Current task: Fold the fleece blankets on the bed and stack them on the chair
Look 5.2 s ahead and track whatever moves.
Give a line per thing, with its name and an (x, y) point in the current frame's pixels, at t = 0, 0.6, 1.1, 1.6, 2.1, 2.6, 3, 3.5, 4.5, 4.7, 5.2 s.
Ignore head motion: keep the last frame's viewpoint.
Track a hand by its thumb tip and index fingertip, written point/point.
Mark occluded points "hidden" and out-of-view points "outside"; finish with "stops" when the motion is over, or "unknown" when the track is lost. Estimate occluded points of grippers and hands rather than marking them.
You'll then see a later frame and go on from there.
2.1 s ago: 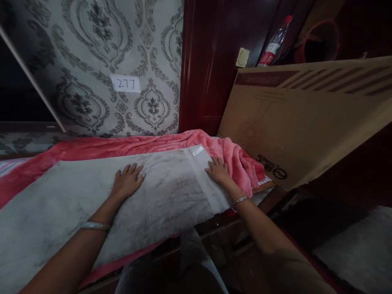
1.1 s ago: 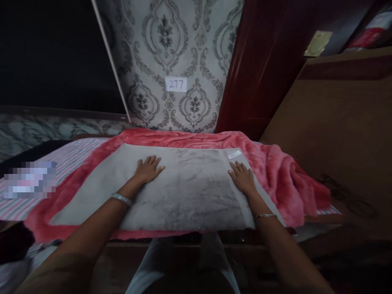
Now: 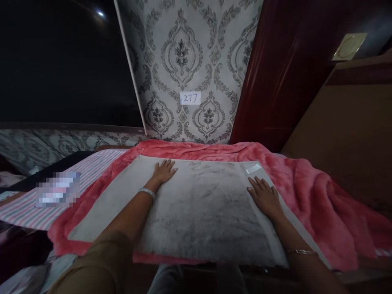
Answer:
left hand: (176, 168)/(174, 162) (151, 166)/(147, 164) (174, 181)/(173, 172) unknown
right hand: (249, 188)/(248, 179) (250, 186)/(249, 178) (250, 186)/(250, 178) (229, 179)/(231, 171) (214, 182)/(212, 173) (244, 183)/(244, 174) stops

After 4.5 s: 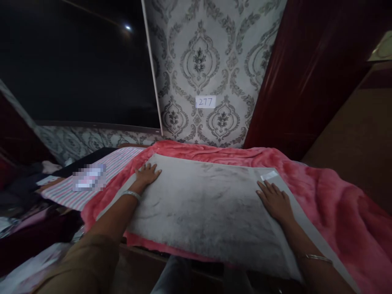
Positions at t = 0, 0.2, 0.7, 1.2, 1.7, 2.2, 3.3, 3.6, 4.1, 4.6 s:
grey fleece blanket: (199, 204) (199, 204) (199, 204) (199, 204) (199, 204) (199, 204) (204, 207) (201, 209) (220, 216) (228, 210)
left hand: (160, 170)/(155, 165) (155, 170)/(151, 167) (174, 174)/(171, 167) (173, 173)/(171, 166) (174, 172)/(172, 166) (198, 194)/(200, 182) (110, 207)/(108, 203) (109, 209)/(109, 205) (192, 198)/(196, 195) (194, 226)/(210, 214)
right hand: (258, 191)/(257, 183) (259, 192)/(257, 183) (258, 189)/(257, 182) (207, 179)/(207, 171) (246, 187)/(247, 179) (256, 200)/(254, 188) (257, 202)/(255, 191) (257, 202)/(255, 191) (256, 201)/(254, 190) (255, 199)/(253, 188)

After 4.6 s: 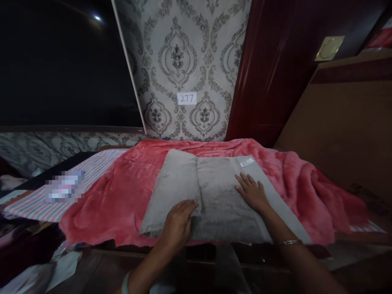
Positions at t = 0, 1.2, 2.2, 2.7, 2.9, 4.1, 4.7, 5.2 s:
left hand: (183, 217)/(197, 204) (188, 224)/(197, 221) (203, 236)/(207, 235) (187, 221)/(188, 200) (179, 206)/(183, 194) (176, 196)/(178, 183) stops
right hand: (237, 185)/(235, 176) (199, 167)/(198, 166) (203, 167)/(205, 159) (187, 178)/(190, 168) (182, 173)/(186, 165) (174, 161)/(179, 155) (197, 169)/(202, 162) (199, 200)/(201, 185)

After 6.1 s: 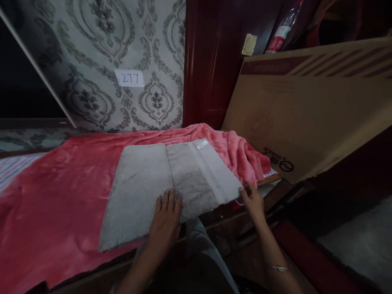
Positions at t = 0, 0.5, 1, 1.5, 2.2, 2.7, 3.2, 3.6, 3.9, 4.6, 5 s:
left hand: (173, 218)/(181, 197) (177, 222)/(192, 203) (147, 190)/(144, 176) (159, 203)/(154, 184) (137, 209)/(142, 195) (140, 211)/(134, 196) (142, 196)/(136, 182) (146, 162)/(137, 155) (161, 164)/(155, 156) (165, 193)/(161, 177) (189, 218)/(185, 196)
right hand: (240, 188)/(241, 181) (242, 187)/(243, 181) (169, 182)/(166, 167) (156, 176)/(154, 165) (144, 173)/(143, 163) (137, 180)/(139, 169) (152, 176)/(157, 164) (153, 175)/(157, 164) (171, 159)/(168, 155) (182, 153)/(175, 155) (182, 154)/(173, 156)

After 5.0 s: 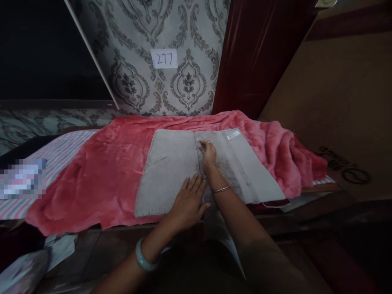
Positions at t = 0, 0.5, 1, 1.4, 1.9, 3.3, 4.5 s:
left hand: (210, 205)/(209, 183) (179, 188)/(175, 171) (171, 186)/(170, 174) (165, 190)/(160, 176) (165, 190)/(160, 176) (167, 189)/(161, 174) (146, 191)/(142, 177)
right hand: (209, 141)/(199, 141) (181, 158)/(183, 147) (169, 155)/(168, 144) (164, 162)/(167, 150) (163, 144)/(167, 134) (183, 169)/(184, 155) (154, 196)/(151, 178)

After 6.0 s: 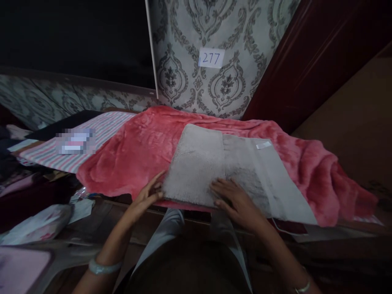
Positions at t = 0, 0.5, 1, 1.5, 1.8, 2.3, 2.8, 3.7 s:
left hand: (164, 190)/(166, 172) (171, 184)/(165, 170) (171, 183)/(164, 170) (170, 182)/(164, 170) (170, 182)/(165, 170) (169, 157)/(172, 152) (189, 148)/(190, 141) (190, 148)/(191, 141)
right hand: (212, 197)/(205, 182) (182, 175)/(187, 160) (204, 161)/(209, 147) (199, 152)/(205, 143) (211, 152)/(218, 145) (191, 138)/(195, 132) (203, 142)/(209, 136) (209, 137)/(216, 133)

